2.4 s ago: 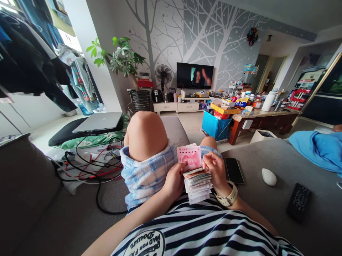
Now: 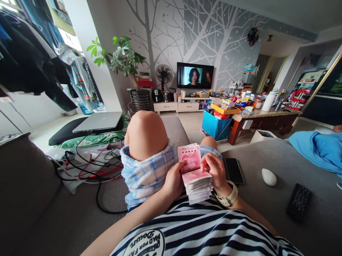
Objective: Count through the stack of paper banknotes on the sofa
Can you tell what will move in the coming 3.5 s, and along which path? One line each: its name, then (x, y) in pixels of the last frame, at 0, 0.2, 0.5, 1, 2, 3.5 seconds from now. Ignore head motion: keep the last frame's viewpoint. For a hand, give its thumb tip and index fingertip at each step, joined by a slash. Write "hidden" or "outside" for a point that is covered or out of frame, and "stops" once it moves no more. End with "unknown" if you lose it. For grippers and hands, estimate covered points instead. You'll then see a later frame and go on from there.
right hand: (207, 156)/(204, 168) (205, 156)/(204, 167) (202, 155)/(204, 159) (203, 155)/(206, 163) (203, 157)/(203, 166) (202, 155)/(205, 163)

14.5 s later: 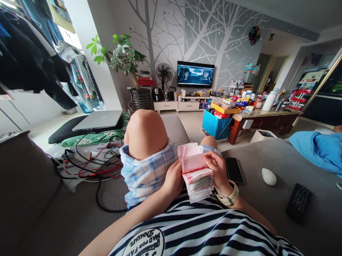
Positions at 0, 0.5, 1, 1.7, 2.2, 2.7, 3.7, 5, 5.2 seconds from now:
stack of paper banknotes: (196, 174) (196, 173) (196, 173) (195, 171) (195, 171) (195, 172) (196, 172) (192, 165) (193, 169)
left hand: (190, 160)/(191, 159) (190, 161)/(191, 159) (190, 161)/(192, 160) (183, 160)/(185, 161) (184, 160)/(186, 162) unknown
right hand: (204, 156)/(203, 162) (205, 155)/(207, 162) (201, 156)/(206, 164) (201, 156)/(205, 163) (201, 157)/(200, 161) (205, 156)/(202, 161) (203, 155)/(205, 163) (204, 146)/(204, 154) (203, 152)/(203, 158)

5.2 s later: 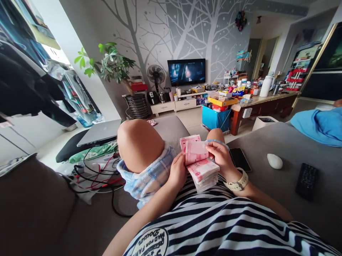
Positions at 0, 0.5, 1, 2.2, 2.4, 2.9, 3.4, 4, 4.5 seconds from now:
stack of paper banknotes: (199, 164) (207, 159) (207, 166) stops
left hand: (189, 155)/(192, 153) (197, 148)/(198, 150) (199, 156)/(199, 157) (193, 156)/(197, 157) (194, 156)/(197, 156) (195, 155)/(197, 157) (198, 157)/(197, 158) (192, 155)/(194, 160) (194, 158)/(194, 160)
right hand: (206, 146)/(207, 153) (215, 142)/(215, 150) (210, 146)/(212, 150) (211, 147)/(214, 155) stops

